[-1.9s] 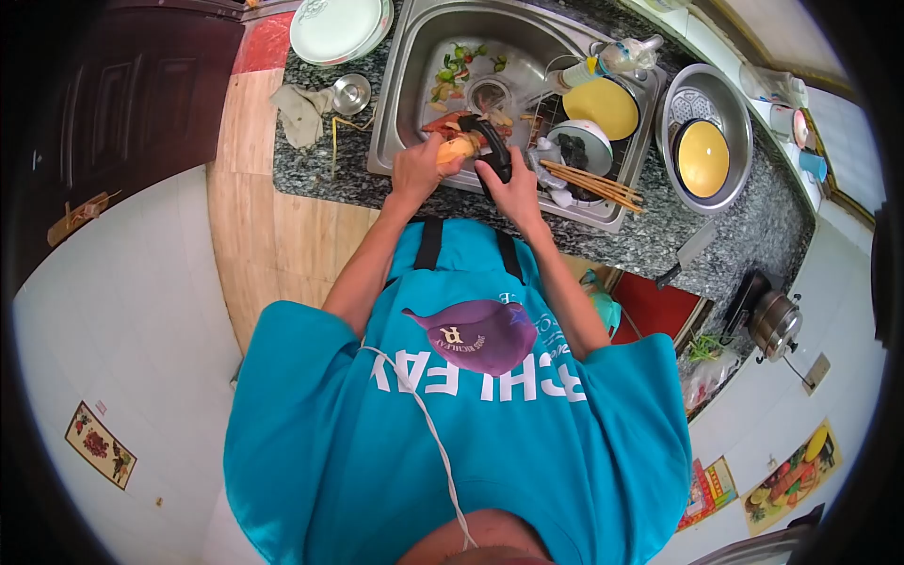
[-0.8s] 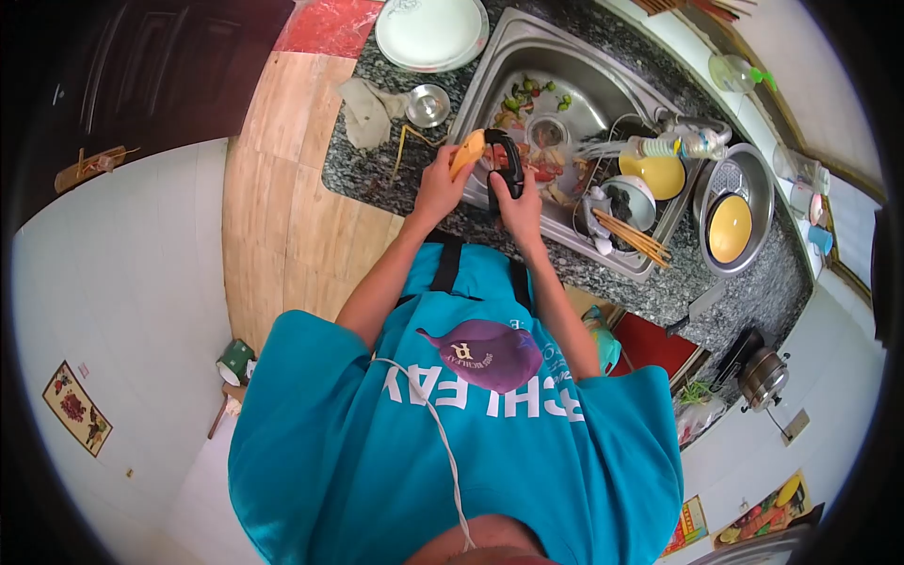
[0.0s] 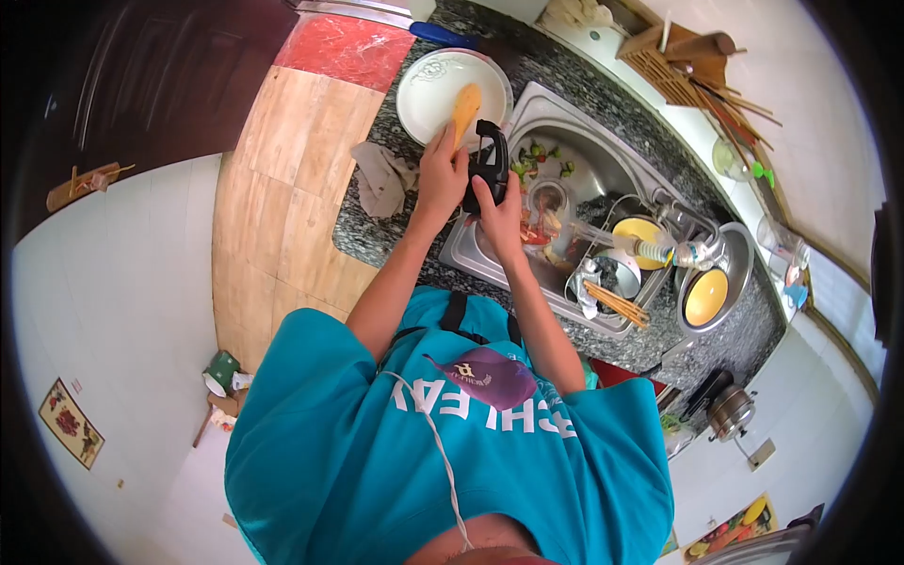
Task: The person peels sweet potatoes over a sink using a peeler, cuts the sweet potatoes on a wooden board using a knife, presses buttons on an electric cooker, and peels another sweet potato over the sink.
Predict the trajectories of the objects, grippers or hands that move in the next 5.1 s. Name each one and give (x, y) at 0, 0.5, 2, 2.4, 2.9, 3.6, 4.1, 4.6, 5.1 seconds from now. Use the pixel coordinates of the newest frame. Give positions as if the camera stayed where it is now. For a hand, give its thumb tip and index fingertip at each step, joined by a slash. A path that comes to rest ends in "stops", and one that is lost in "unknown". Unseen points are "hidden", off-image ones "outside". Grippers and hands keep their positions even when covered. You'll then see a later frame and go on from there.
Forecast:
black vegetable peeler: (487, 167) (498, 189) (524, 276) (563, 282) (560, 273) (575, 258) (568, 261) (569, 259) (558, 267)
long tapered peeled sweet potato: (463, 112) (476, 121) (443, 237) (446, 244) stops
white bowl: (451, 97) (451, 99) (432, 247) stops
left hand: (463, 145)/(453, 121) (442, 133)/(448, 161) (426, 279)/(437, 300) (530, 259)/(533, 251) (523, 239)/(527, 224) (548, 234)/(549, 242) (536, 233)/(543, 232) (550, 253)/(542, 246) (535, 236)/(538, 257)
right hand: (475, 178)/(486, 174) (488, 199)/(497, 197) (515, 291)/(522, 280) (557, 285)/(558, 287) (554, 276)/(556, 278) (575, 264)/(571, 256) (581, 258)/(564, 253) (575, 259)/(562, 259) (548, 285)/(564, 269)

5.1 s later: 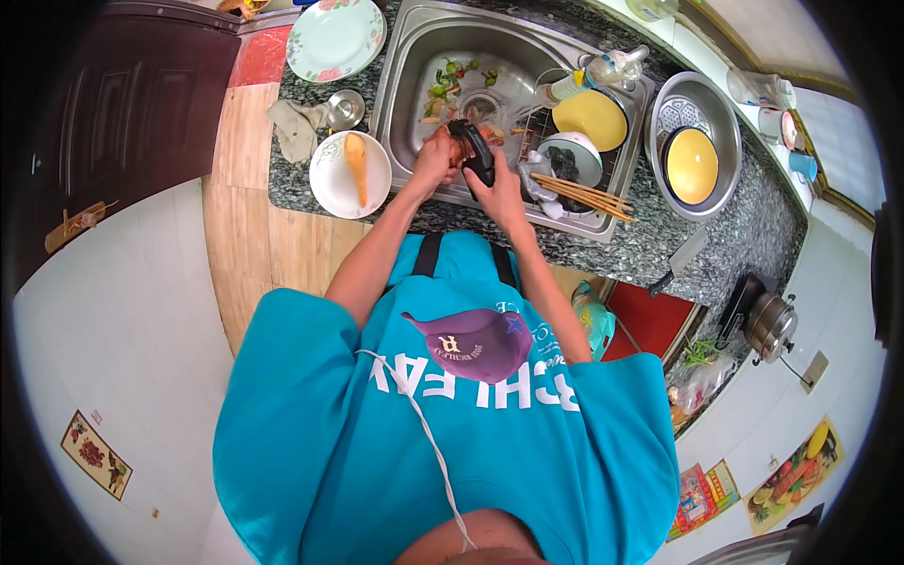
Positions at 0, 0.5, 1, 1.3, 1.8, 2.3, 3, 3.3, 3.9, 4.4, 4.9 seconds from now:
black vegetable peeler: (476, 150) (459, 153) (505, 157) (476, 155) (483, 154) (494, 158) (467, 164) (500, 155) (477, 157) (498, 155) (458, 171)
plump red-skinned sweet potato: (455, 150) (439, 156) (434, 145) (441, 152) (449, 159) (438, 150) (446, 163) (444, 158) (451, 164) (443, 156) (451, 156)
left hand: (445, 128)/(459, 152) (424, 142)/(438, 162) (413, 136)/(431, 143) (420, 141)/(444, 155) (428, 152)/(446, 164) (428, 145)/(451, 157) (436, 157)/(450, 171) (432, 154)/(449, 170) (439, 158)/(450, 170) (427, 149)/(443, 159) (441, 157)/(454, 163)
right hand: (468, 170)/(487, 153) (455, 176)/(475, 156) (490, 168)/(510, 170) (463, 174)/(484, 167) (473, 173)/(495, 168) (483, 173)/(504, 175) (460, 184)/(479, 169) (490, 169)/(511, 167) (468, 176)/(489, 164) (485, 170)/(505, 171) (453, 191)/(472, 177)

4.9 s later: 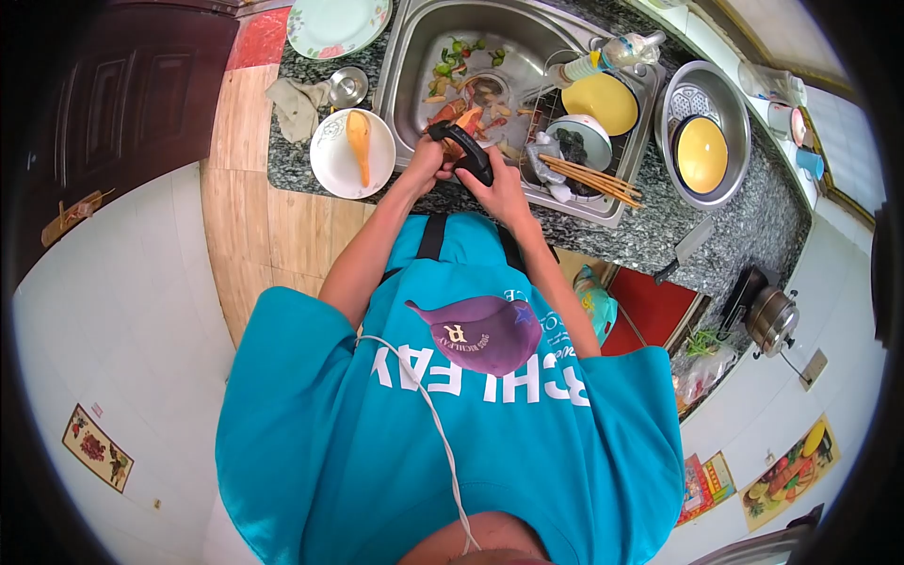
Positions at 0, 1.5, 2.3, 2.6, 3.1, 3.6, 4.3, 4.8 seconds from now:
black vegetable peeler: (466, 150) (466, 155) (504, 136) (504, 136) (509, 141) (467, 151) stops
left hand: (448, 136)/(461, 142) (440, 147)/(456, 158) (456, 151)/(459, 158) (458, 156)/(455, 164) (444, 142)/(456, 153) (440, 138)/(456, 146) (436, 132)/(460, 146) (436, 136)/(455, 153)
right hand: (461, 171)/(481, 156) (461, 182)/(479, 159) (491, 154)/(515, 151) (500, 158)/(521, 143) (494, 155)/(515, 157) (460, 177)/(477, 154) stops

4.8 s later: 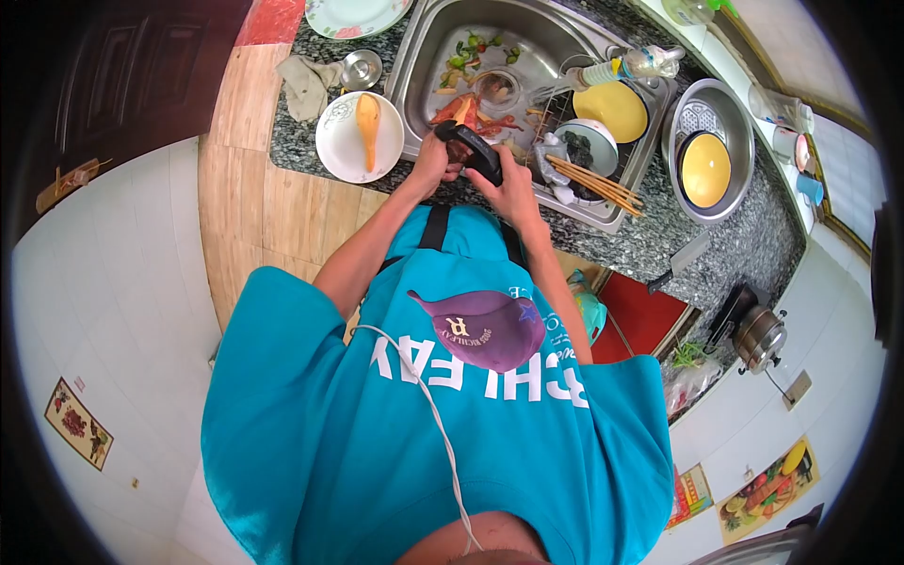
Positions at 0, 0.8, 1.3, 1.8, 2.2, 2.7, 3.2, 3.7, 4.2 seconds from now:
black vegetable peeler: (475, 148) (487, 141) (513, 141) (507, 137) (470, 150) (487, 144) (515, 133) (496, 140) (492, 139)
left hand: (447, 127)/(465, 145) (451, 136)/(463, 155) (444, 131)/(463, 153) (449, 130)/(464, 146) (449, 135)/(466, 148) (447, 133)/(460, 155) (444, 132)/(462, 156) (469, 165)/(472, 162) (472, 168)/(474, 152)
right hand: (470, 174)/(490, 151) (480, 163)/(500, 147) (500, 154)/(524, 150) (495, 156)/(517, 151) (463, 177)/(482, 155) (479, 164)/(500, 147) (502, 149)/(528, 151) (486, 159)/(508, 147) (480, 160)/(501, 146)

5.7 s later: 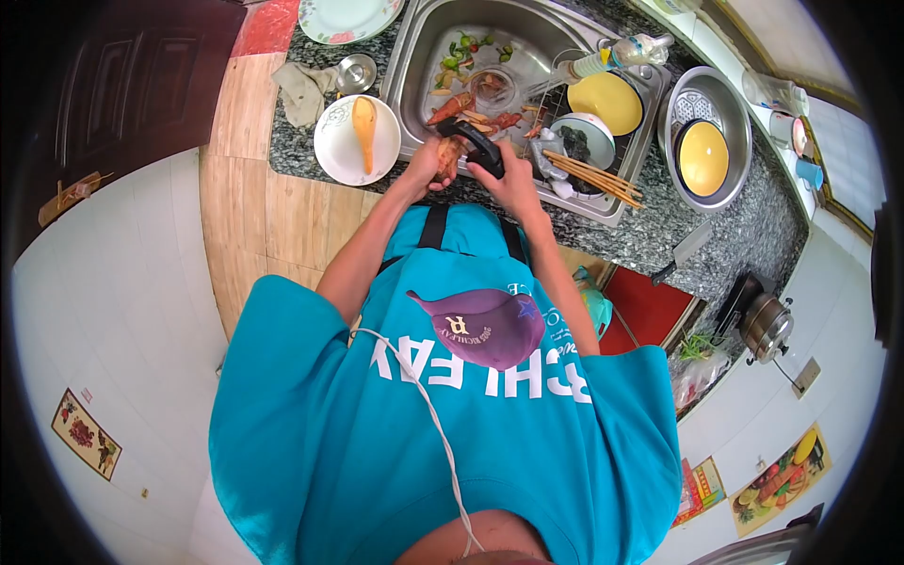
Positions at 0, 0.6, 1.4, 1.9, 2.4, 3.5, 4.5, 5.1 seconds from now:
black vegetable peeler: (477, 144) (486, 136) (504, 134) (477, 142) (483, 141) (473, 146) (507, 137) (480, 146)
right hand: (469, 169)/(487, 147) (474, 157)/(496, 144) (491, 149)/(511, 147) (469, 165)/(488, 149) (474, 163)/(495, 149) (466, 171)/(486, 151) (490, 155)/(514, 149) (470, 170)/(490, 151)

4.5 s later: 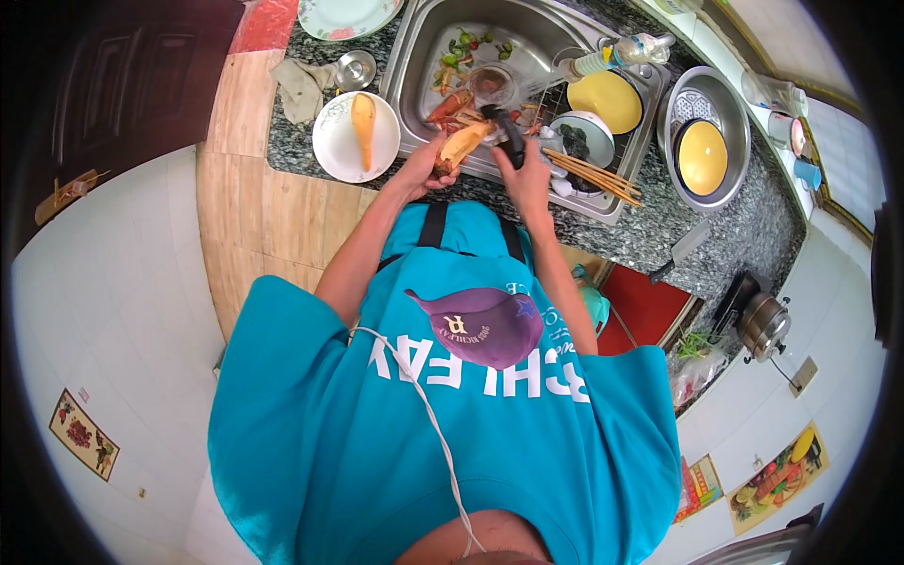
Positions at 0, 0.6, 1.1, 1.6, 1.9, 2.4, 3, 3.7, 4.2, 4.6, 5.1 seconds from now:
black vegetable peeler: (507, 134) (480, 143) (469, 148) (499, 137) (460, 132) (459, 130) (497, 126) (521, 126) (520, 138) (504, 140) (536, 125)
plump red-skinned sweet potato: (462, 145) (452, 149) (449, 154) (417, 151) (387, 131) (371, 130) stops
slender red-skinned sweet potato: (449, 106) (449, 106) (449, 106) (449, 106) (449, 106) (449, 106) (454, 100) (476, 105) (487, 136) (480, 142) (470, 143)
left hand: (443, 130)/(463, 161) (439, 126)/(465, 148) (441, 134)/(457, 158) (403, 139)/(428, 160) (387, 137)/(391, 149) (393, 134)/(380, 123) (461, 109)/(448, 90) (471, 87)/(484, 107) (483, 119)/(495, 136) (478, 124)/(489, 136) (458, 129)/(473, 144)
right hand: (490, 152)/(514, 147) (471, 167)/(490, 149) (464, 168)/(483, 146) (487, 152)/(510, 151) (450, 149)/(474, 147) (447, 146)/(470, 145) (484, 134)/(500, 145) (506, 135)/(517, 142) (508, 153)/(527, 147) (498, 163)/(518, 147) (521, 137)/(542, 136)

